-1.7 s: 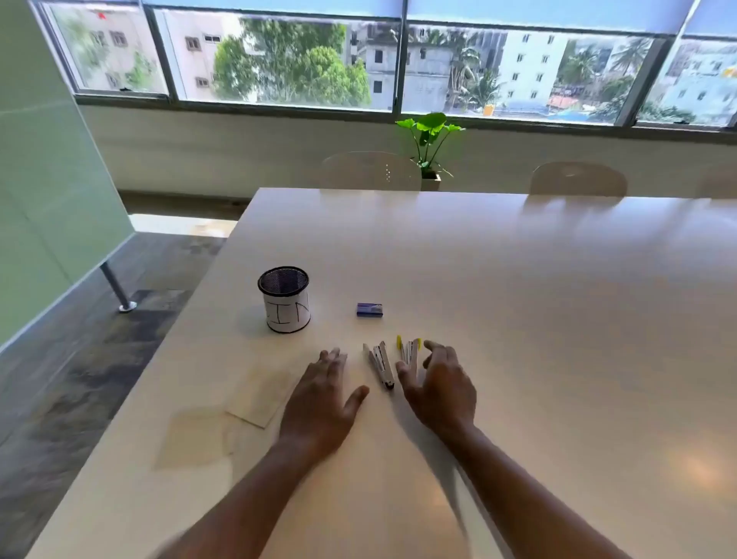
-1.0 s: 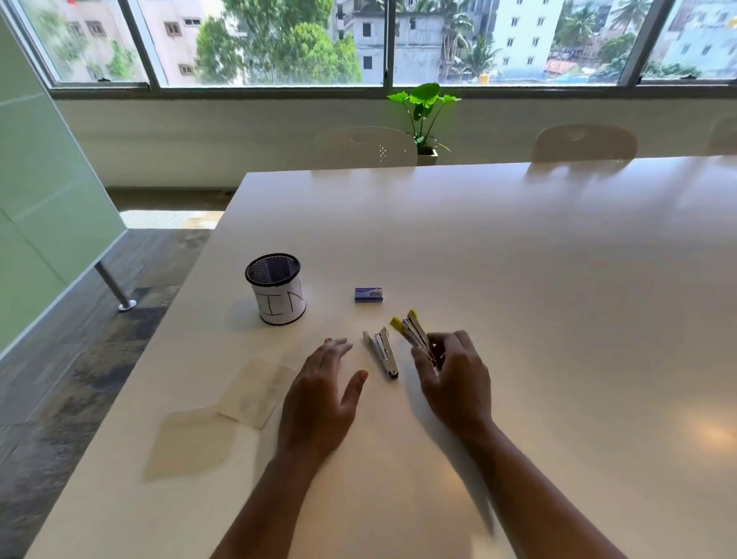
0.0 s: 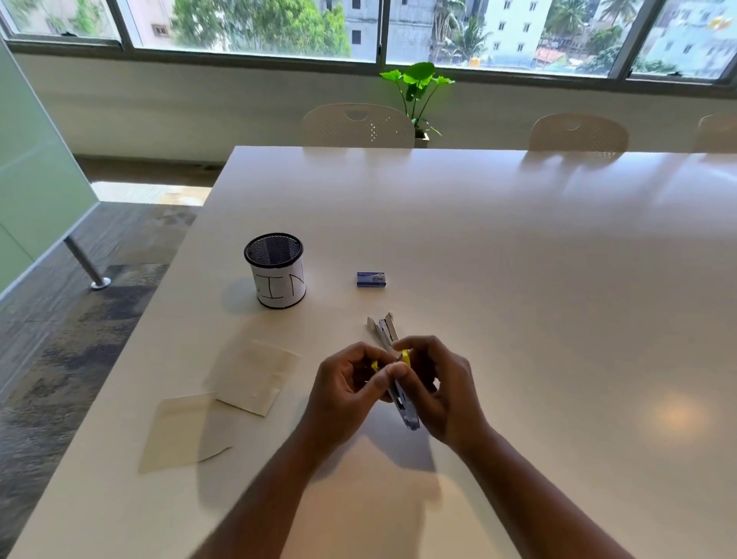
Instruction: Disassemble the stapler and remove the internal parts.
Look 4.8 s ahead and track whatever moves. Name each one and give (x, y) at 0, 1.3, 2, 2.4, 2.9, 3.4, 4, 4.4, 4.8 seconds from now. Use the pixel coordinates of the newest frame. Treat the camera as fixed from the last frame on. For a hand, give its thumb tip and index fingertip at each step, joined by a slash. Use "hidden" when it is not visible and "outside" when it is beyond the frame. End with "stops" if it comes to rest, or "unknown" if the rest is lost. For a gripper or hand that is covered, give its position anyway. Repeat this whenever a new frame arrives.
metal stapler with yellow tips: (398, 390) (401, 358) (391, 368) (383, 369) (397, 381) (408, 384) (402, 382) (406, 377) (411, 378)
left hand: (396, 369)/(393, 361) (372, 365)/(362, 342) (370, 368)/(364, 350) (378, 375)/(371, 356) (393, 387)/(385, 371) (395, 390)/(385, 373) (390, 389)/(377, 370) stops
right hand: (394, 360)/(397, 349) (457, 344)/(446, 336) (429, 346)/(420, 355) (394, 362)/(399, 367) (381, 373)/(415, 383) (395, 378)/(404, 382) (416, 373)/(402, 376) (414, 364)/(427, 369) (398, 368)/(408, 363)

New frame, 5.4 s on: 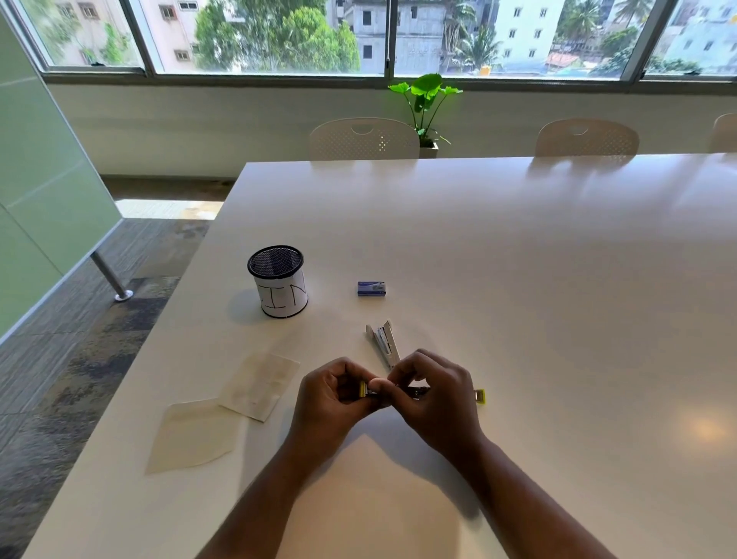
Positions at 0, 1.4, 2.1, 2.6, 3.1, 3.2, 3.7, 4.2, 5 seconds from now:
metal stapler with yellow tips: (412, 393) (378, 387) (406, 385) (407, 388) (398, 387) (398, 388) (401, 393) (405, 405) (415, 408)
left hand: (386, 394)/(374, 381) (385, 398)/(371, 379) (379, 392)/(365, 375) (380, 392)/(367, 375) (378, 393)/(362, 374) (379, 395)/(365, 374) (374, 385)/(369, 376) (385, 405)/(384, 385) (379, 381)/(376, 379)
right hand: (373, 379)/(394, 381) (381, 383)/(392, 371) (382, 383)/(390, 377) (388, 384)/(392, 380) (408, 363)/(401, 377) (406, 370)/(403, 382) (409, 391)/(408, 396) (416, 399)/(415, 386) (410, 415)/(409, 391)

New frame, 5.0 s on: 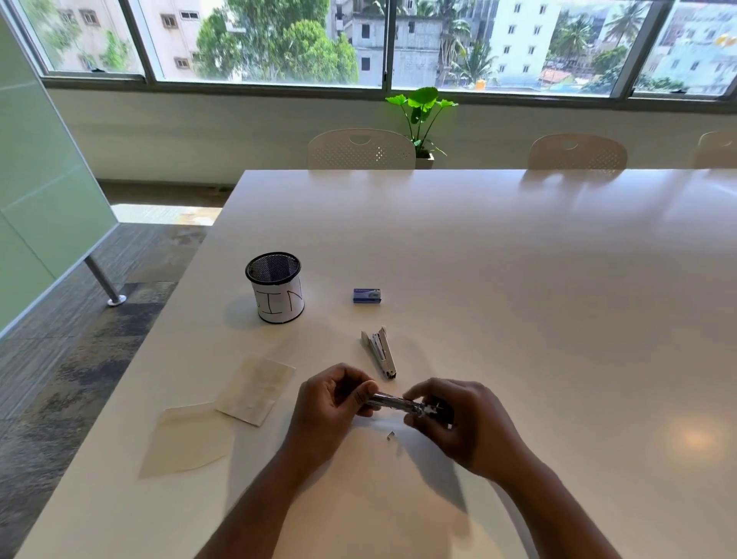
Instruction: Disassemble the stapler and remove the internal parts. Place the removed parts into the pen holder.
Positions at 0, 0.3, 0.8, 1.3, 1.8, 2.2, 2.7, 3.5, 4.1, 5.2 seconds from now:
metal stapler with yellow tips: (409, 406) (423, 387) (434, 356) (416, 369) (388, 402) stops
tiny metal stapler part: (390, 436) (390, 436) (390, 436) (390, 436) (390, 436) (390, 436) (390, 436) (390, 436) hidden (397, 413)
left hand: (374, 386)/(371, 384) (369, 382)/(366, 366) (329, 406)/(326, 361) (328, 407)/(324, 356) (329, 403)/(322, 355) stops
right hand: (404, 420)/(404, 397) (420, 392)/(420, 383) (434, 355)/(443, 353) (424, 383)/(430, 362) (371, 423)/(367, 416) (364, 429)/(370, 416) (385, 419)/(397, 421) (398, 400)/(397, 398) (385, 440)/(384, 419) (403, 415)/(383, 413)

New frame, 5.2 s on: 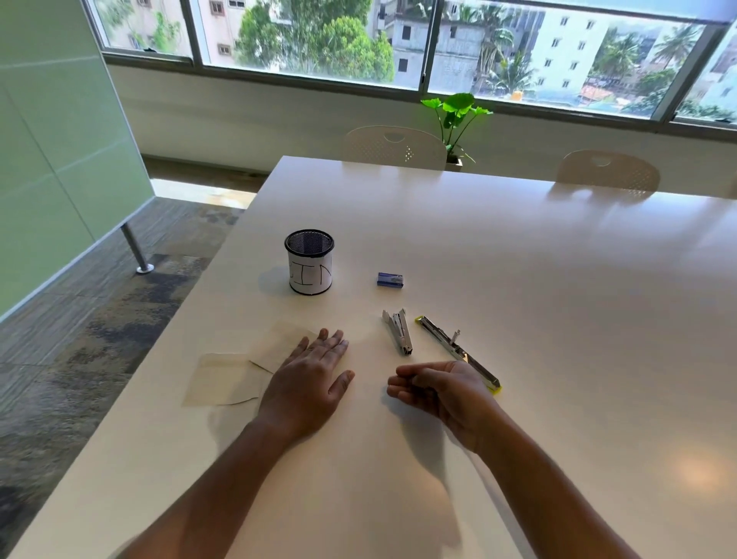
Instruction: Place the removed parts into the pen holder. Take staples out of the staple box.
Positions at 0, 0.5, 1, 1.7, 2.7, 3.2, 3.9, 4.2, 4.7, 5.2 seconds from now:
metal stapler with yellow tips: (458, 352) (458, 352) (458, 352) (458, 352) (458, 352) (448, 342) (405, 384) (391, 405) (391, 417) (395, 423)
tiny metal stapler part: (411, 382) (392, 344) (345, 276) hidden hidden hidden hidden hidden hidden hidden
left hand: (350, 365)/(346, 329) (334, 345)/(325, 308) (307, 329)/(293, 299) (306, 329)/(292, 298) (301, 325)/(294, 302) (336, 349)/(331, 313) (361, 387)/(365, 345) (359, 409)/(363, 391) (362, 428)/(361, 405) (368, 362)/(370, 347)
right hand: (416, 384)/(398, 380) (391, 352)/(369, 339) (349, 281)/(337, 275) (321, 242)/(311, 234) (418, 296)/(419, 291) (442, 352)/(455, 341) (412, 392)/(415, 385) (396, 407)/(397, 400) (392, 420)/(394, 409) (425, 339)/(418, 334)

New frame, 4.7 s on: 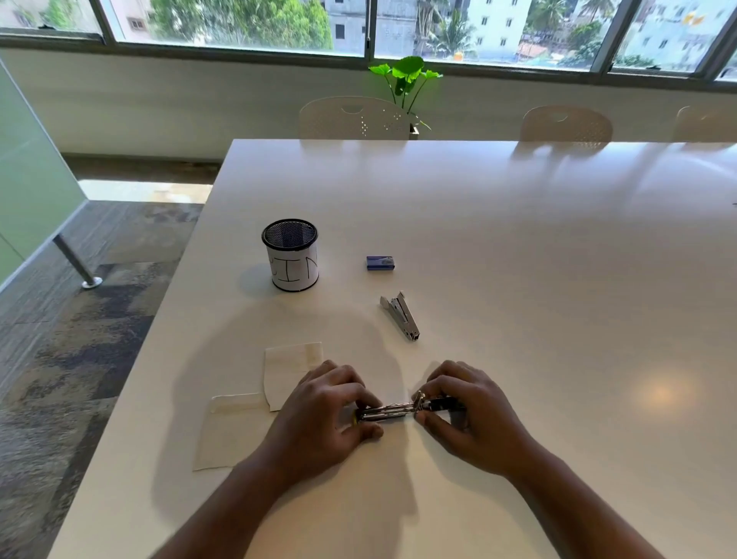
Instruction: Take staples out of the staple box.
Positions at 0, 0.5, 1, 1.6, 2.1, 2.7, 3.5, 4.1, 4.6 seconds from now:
small blue staple box: (380, 263) (380, 263) (380, 263) (381, 276) (358, 333) (361, 343) stops
left hand: (387, 429)/(380, 404) (380, 356)/(378, 339) (374, 273)/(360, 255) (356, 282)/(360, 268) (333, 339)/(343, 324) (347, 343)/(344, 332) stops
right hand: (416, 413)/(416, 402) (433, 322)/(426, 318) (394, 272)/(401, 249) (391, 285)/(392, 268) (372, 348)/(371, 314) (381, 353)/(381, 323) (382, 347)/(379, 333) (381, 350)/(388, 340) (394, 342)/(398, 332)

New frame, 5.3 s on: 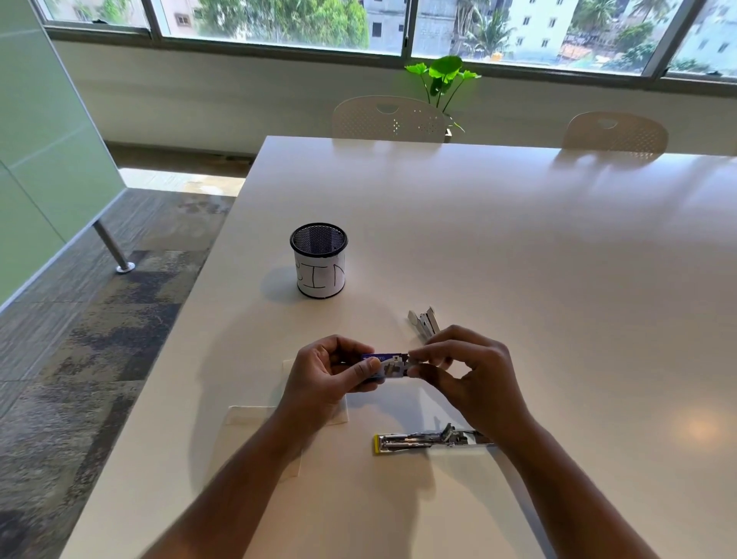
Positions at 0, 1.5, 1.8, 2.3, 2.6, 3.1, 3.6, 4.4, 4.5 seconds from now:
right hand: (413, 368)/(414, 353) (408, 365)/(408, 359) (410, 365)/(409, 358) (415, 361)/(411, 348) (409, 370)/(412, 349) (420, 362)/(416, 353) (416, 355)/(415, 353) (403, 386)/(399, 350) (401, 388)/(398, 351)

